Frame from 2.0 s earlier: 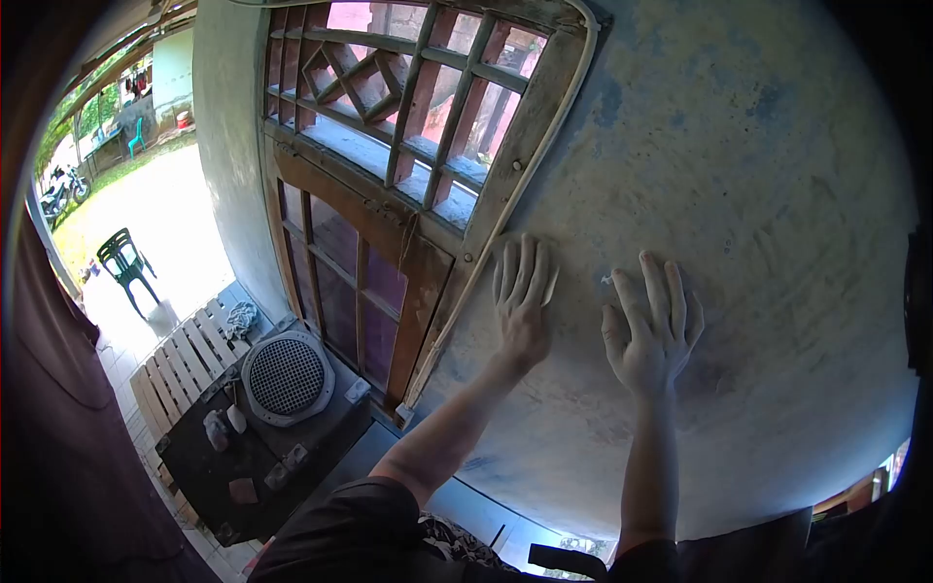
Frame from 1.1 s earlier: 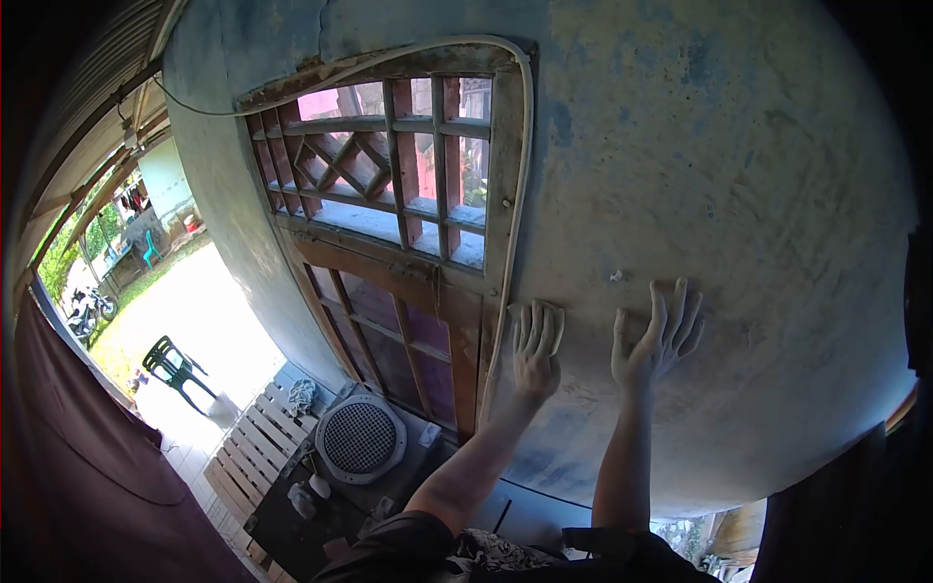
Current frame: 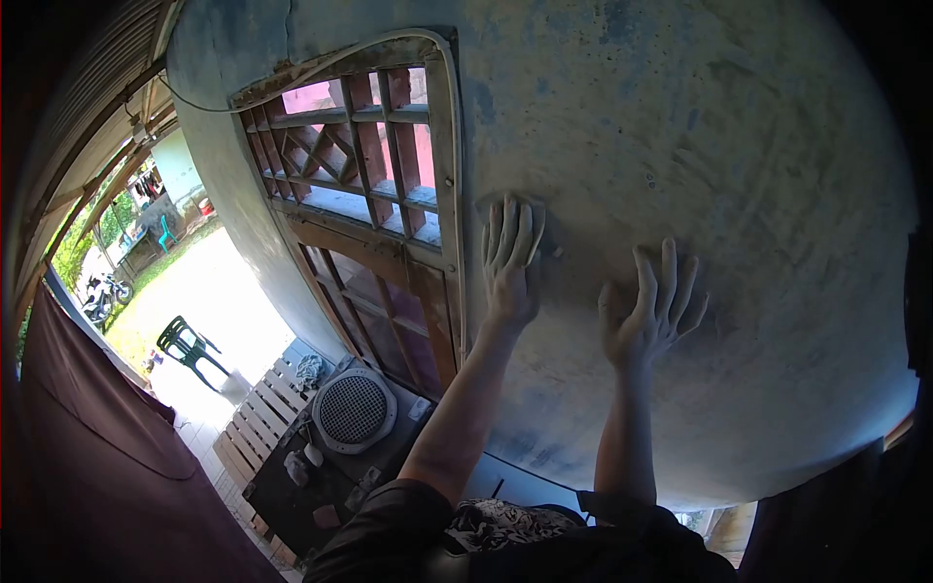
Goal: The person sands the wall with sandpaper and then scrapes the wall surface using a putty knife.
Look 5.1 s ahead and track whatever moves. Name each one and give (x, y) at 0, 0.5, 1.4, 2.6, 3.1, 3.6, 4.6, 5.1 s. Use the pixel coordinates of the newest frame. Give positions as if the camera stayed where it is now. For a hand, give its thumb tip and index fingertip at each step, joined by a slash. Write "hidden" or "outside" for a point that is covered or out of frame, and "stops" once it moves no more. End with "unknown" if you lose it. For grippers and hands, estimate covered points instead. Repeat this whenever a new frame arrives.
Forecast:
gray sandpaper piece: (518, 227) (509, 185) (511, 247) (528, 193) (643, 209) (627, 199) (749, 174) (652, 183)
left hand: (534, 245)/(528, 205) (524, 213)/(517, 164) (531, 262)/(514, 225) (538, 218)/(544, 169) (608, 240)/(640, 228) (564, 205)/(580, 189) (491, 151)/(478, 96) (490, 154)/(478, 99)
right hand: (611, 280)/(640, 251) (611, 283)/(629, 259) (644, 279)/(690, 245) (587, 308)/(635, 274) (634, 267)/(662, 218) (586, 223)/(633, 170) (715, 152)/(777, 169) (610, 188)/(627, 141)

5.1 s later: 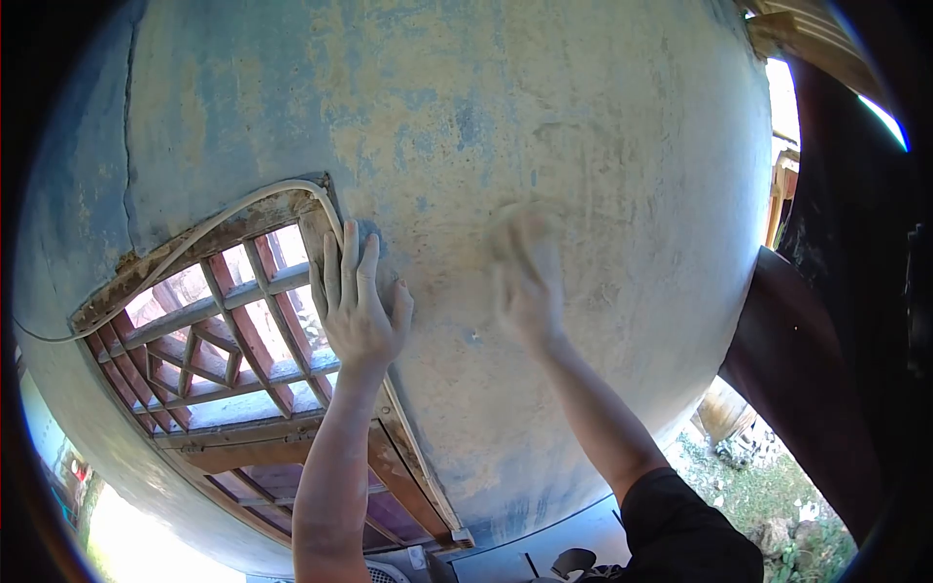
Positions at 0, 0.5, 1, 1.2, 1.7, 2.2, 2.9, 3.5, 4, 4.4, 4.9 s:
gray sandpaper piece: (525, 238) (461, 261) (463, 264) (552, 138) (529, 125) (483, 127) (506, 97) (512, 97) (479, 140) (417, 280) (454, 221)
left hand: (393, 283)/(369, 237) (389, 284)/(370, 242) (385, 291)/(375, 256) (382, 291)/(376, 261) (367, 292)/(373, 283) (369, 296)/(376, 293) (381, 270)/(350, 232) (368, 277)/(353, 237) (362, 274)/(355, 239) (355, 275)/(356, 245) (352, 260)/(354, 233)
right hand: (494, 260)/(495, 218) (449, 303)/(426, 270) (460, 294)/(426, 267) (518, 152)/(524, 107) (479, 156)/(478, 111) (449, 173)/(422, 135) (471, 118)/(455, 77) (498, 119)/(465, 95) (475, 161)/(431, 147) (431, 292)/(398, 279) (452, 264)/(422, 237)

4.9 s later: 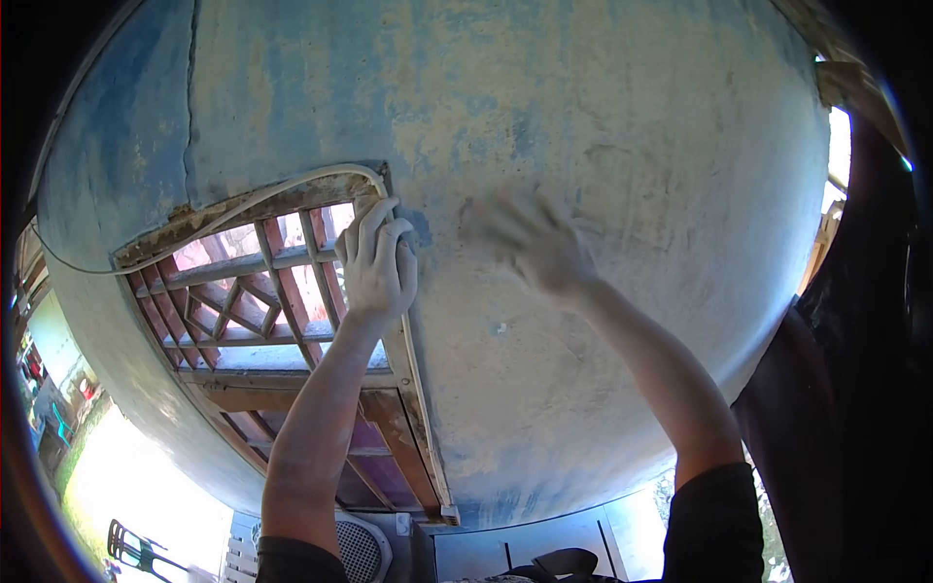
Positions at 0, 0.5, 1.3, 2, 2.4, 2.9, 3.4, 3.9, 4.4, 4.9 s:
gray sandpaper piece: (499, 223) (505, 175) (655, 257) (693, 249) (677, 281) (660, 276) (654, 293) (639, 271) (592, 297) (590, 316)
left hand: (399, 244)/(404, 221) (437, 155)/(449, 108) (483, 197)/(494, 141) (490, 233)/(511, 186) (500, 277)/(522, 233) (526, 314)/(544, 272) (530, 313)/(548, 276) (533, 313)/(549, 277) (530, 318)/(554, 281) (525, 307)/(549, 269)
right hand: (490, 262)/(466, 233) (505, 203)/(481, 167) (629, 269)/(642, 236) (687, 247)/(697, 230) (658, 280)/(664, 257) (630, 280)/(634, 254) (629, 286)/(635, 262) (613, 271)/(618, 249) (567, 304)/(572, 281) (565, 323)/(569, 302)

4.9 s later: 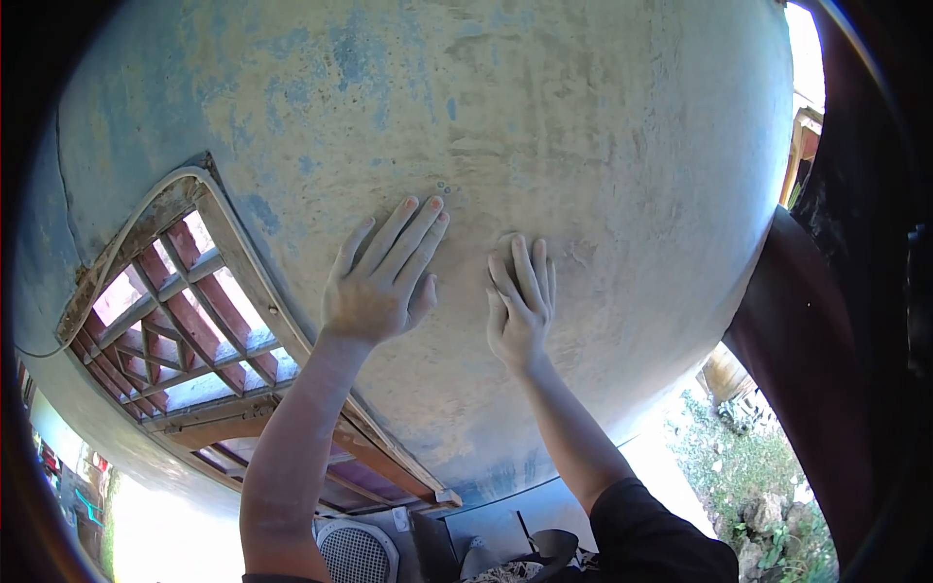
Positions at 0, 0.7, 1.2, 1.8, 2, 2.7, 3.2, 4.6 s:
gray sandpaper piece: (520, 267) (518, 237) (517, 265) (528, 246) (528, 266) (526, 229) (519, 235) (513, 269)
left hand: (423, 274)/(440, 217) (420, 273)/(438, 223) (412, 274)/(418, 223) (393, 290)/(399, 242) (392, 293)/(398, 245) (398, 296)/(397, 250) (412, 276)/(400, 230) (392, 294)/(400, 250)
right hand: (489, 282)/(488, 254) (488, 249)/(494, 215) (494, 284)/(496, 252) (500, 254)/(504, 218) (501, 274)/(506, 239) (502, 243)/(501, 209) (500, 247)/(500, 208) (495, 285)/(490, 253)

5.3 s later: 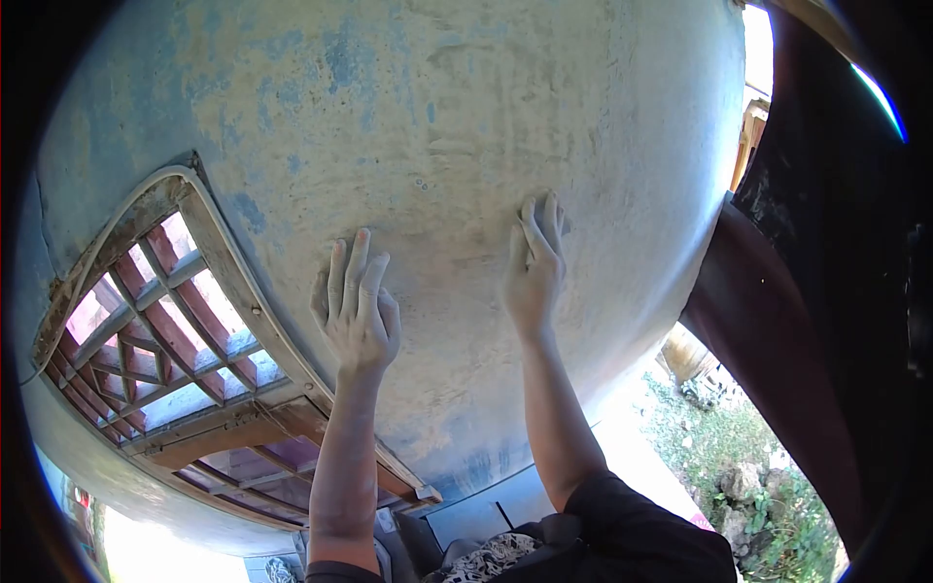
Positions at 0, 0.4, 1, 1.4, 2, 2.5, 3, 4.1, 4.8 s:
gray sandpaper piece: (541, 227) (543, 224) (530, 201) (542, 191) (523, 225) (520, 221) (532, 217) (537, 197) (497, 284)
left hand: (374, 287)/(378, 255) (377, 288)/(375, 256) (387, 284)/(375, 260) (394, 283)/(378, 255) (404, 285)/(380, 251) (411, 293)/(386, 255) (394, 255)/(377, 214) (388, 289)/(388, 247) (342, 266)/(350, 219)
right hand: (514, 239)/(522, 206) (518, 226)/(529, 201) (505, 207)/(514, 183) (512, 200)/(516, 177) (490, 237)/(495, 217) (500, 231)/(502, 206) (504, 227)/(511, 201) (507, 210)/(513, 181) (474, 305)/(475, 278)

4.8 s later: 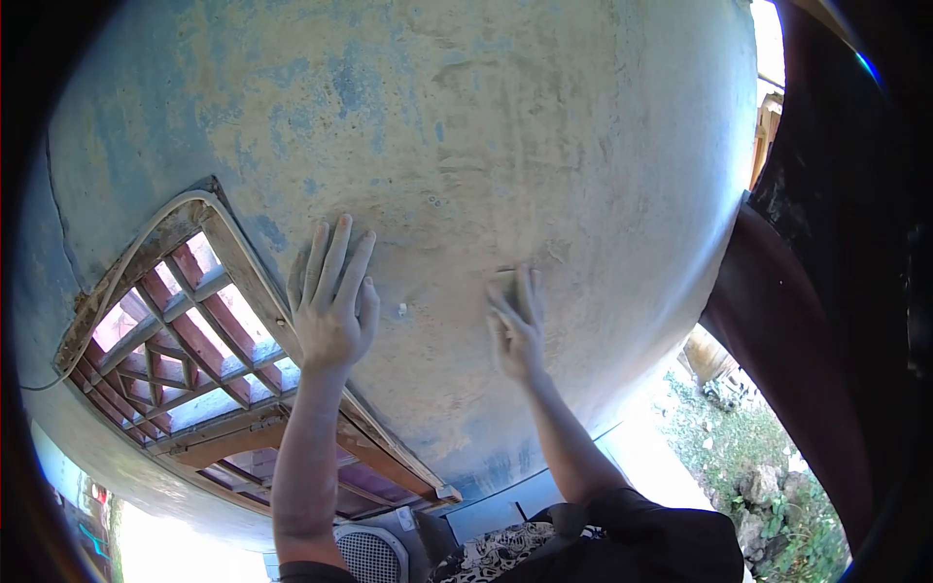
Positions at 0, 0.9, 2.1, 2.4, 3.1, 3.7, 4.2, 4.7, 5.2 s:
gray sandpaper piece: (512, 293) (517, 206) (478, 216) (481, 238) (472, 208) (474, 244) (521, 186) (520, 186) (454, 248)
right hand: (490, 313)/(490, 288) (468, 225)/(461, 199) (446, 235)/(447, 203) (452, 251)/(453, 219) (447, 228)/(443, 194) (444, 262)/(445, 234) (480, 203)/(481, 180) (493, 201)/(489, 186) (445, 268)/(419, 248)

